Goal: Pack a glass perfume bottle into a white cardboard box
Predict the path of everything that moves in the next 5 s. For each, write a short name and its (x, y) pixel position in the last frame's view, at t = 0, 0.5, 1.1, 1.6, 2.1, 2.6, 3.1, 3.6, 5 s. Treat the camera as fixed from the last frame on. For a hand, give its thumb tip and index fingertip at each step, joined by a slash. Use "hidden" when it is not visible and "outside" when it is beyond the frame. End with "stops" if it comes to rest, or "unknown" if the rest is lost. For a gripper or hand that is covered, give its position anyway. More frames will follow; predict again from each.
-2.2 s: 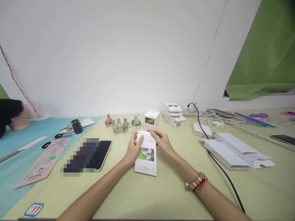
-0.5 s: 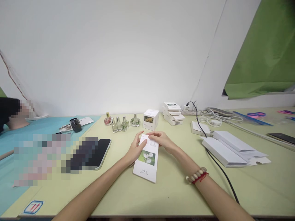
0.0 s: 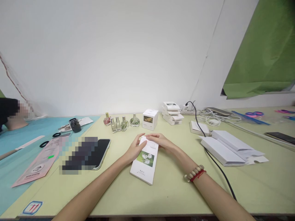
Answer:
white perfume box with green flower picture: (145, 160) (146, 161) (142, 152) (139, 140) (145, 133) (141, 137) (143, 136) (124, 135) (152, 162)
left hand: (147, 142)/(145, 134) (148, 141)/(146, 135) (141, 135)/(139, 132) unknown
right hand: (147, 138)/(145, 137) (147, 139)/(145, 139) (144, 138)/(142, 132) (144, 151)/(140, 128) (151, 128)/(149, 125) (149, 130)/(151, 122) (148, 134)/(146, 133) (153, 131)/(153, 124) (124, 131)/(131, 116)

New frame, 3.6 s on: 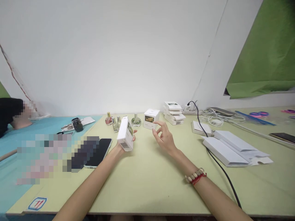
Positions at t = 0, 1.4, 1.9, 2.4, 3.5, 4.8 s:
white perfume box with green flower picture: (125, 134) (153, 162) (149, 160) (133, 134) (138, 136) (141, 136)
round glass perfume bottle: (125, 124) (125, 124) (126, 126) hidden (149, 116) (139, 125)
left hand: (128, 127)/(134, 128) (149, 145)/(174, 169) (149, 138)/(163, 154) (127, 126)/(126, 128) (136, 132)/(132, 127) (139, 135)/(135, 128)
right hand: (154, 131)/(154, 124) (126, 131)/(132, 116) (125, 130)/(129, 120) unknown

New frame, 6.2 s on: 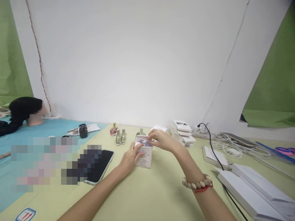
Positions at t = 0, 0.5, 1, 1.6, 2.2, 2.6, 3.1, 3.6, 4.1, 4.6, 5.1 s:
white perfume box with green flower picture: (144, 153) (144, 153) (143, 153) (146, 156) (145, 157) (145, 156) (146, 157) (145, 155) (147, 156) stops
left hand: (142, 152)/(143, 145) (141, 153)/(139, 142) (139, 152)/(136, 147) (142, 154)/(143, 149) (143, 155)/(140, 146) (143, 154)/(142, 147) (142, 154)/(144, 148) (144, 153)/(144, 143) (142, 155)/(143, 148) stops
right hand: (151, 143)/(147, 142) (150, 147)/(146, 147) (152, 152)/(150, 147) (154, 151)/(155, 146) (154, 153)/(152, 146) (153, 153)/(156, 144) (153, 154)/(156, 146) (153, 153)/(154, 148) (156, 152)/(155, 145) (154, 152)/(155, 146) (154, 154)/(152, 148)

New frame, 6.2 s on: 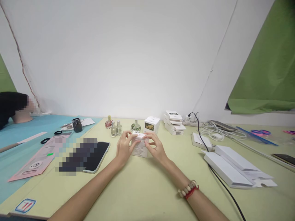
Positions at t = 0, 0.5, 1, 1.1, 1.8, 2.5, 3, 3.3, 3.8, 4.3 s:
white perfume box with green flower picture: (140, 145) (141, 143) (145, 132) (146, 130) (151, 129) (151, 124) stops
white perfume box with dark flower picture: (174, 115) (174, 115) (174, 115) (174, 115) (174, 115) (174, 115) (174, 115) (174, 114) (174, 114) (180, 111)
left hand: (138, 140)/(136, 135) (143, 154)/(142, 145) (136, 150)/(135, 140) (136, 150)/(135, 141) stops
right hand: (146, 142)/(144, 139) (144, 146)/(148, 134) (146, 141)/(152, 135) (147, 139)/(154, 135) (152, 141)/(156, 135) (165, 130)/(165, 130) (176, 118)/(180, 117) (173, 120)/(175, 119) (175, 119)/(173, 118) (181, 110)/(182, 113)

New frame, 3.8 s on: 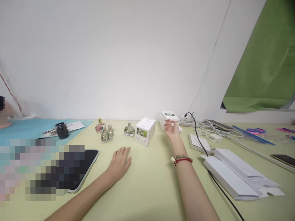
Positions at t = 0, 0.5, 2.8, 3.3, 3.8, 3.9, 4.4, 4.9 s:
white perfume box with dark flower picture: (170, 116) (177, 114) (134, 156) (133, 155) (135, 162) stops
plain white cardboard insert: (200, 144) (200, 144) (182, 145) (165, 124) (135, 150) (130, 138) (128, 133) (131, 140)
left hand: (130, 158)/(130, 149) (129, 158)/(130, 149) (122, 162)/(133, 152) (132, 157)/(127, 140) unknown
right hand: (171, 121)/(169, 120) (178, 111)/(179, 114) (176, 143)/(178, 141) (176, 120)/(169, 115) (141, 134)/(137, 135) (143, 130)/(136, 129) (136, 121)/(134, 125) (130, 122)/(126, 117)

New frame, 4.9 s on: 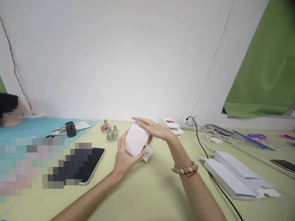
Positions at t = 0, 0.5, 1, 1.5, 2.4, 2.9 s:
plain white cardboard insert: (137, 139) (134, 139) (131, 138) (131, 136) (130, 135) (132, 138)
left hand: (142, 151)/(127, 131) (140, 150)/(121, 132) (137, 147)/(119, 131) (136, 146)/(121, 132) (130, 140)/(125, 131) (125, 135)/(134, 135)
right hand: (138, 123)/(133, 118) (139, 124)/(134, 123) (136, 126)/(133, 120) (139, 122)/(132, 115) (137, 117)/(143, 112) (131, 124)/(132, 118)

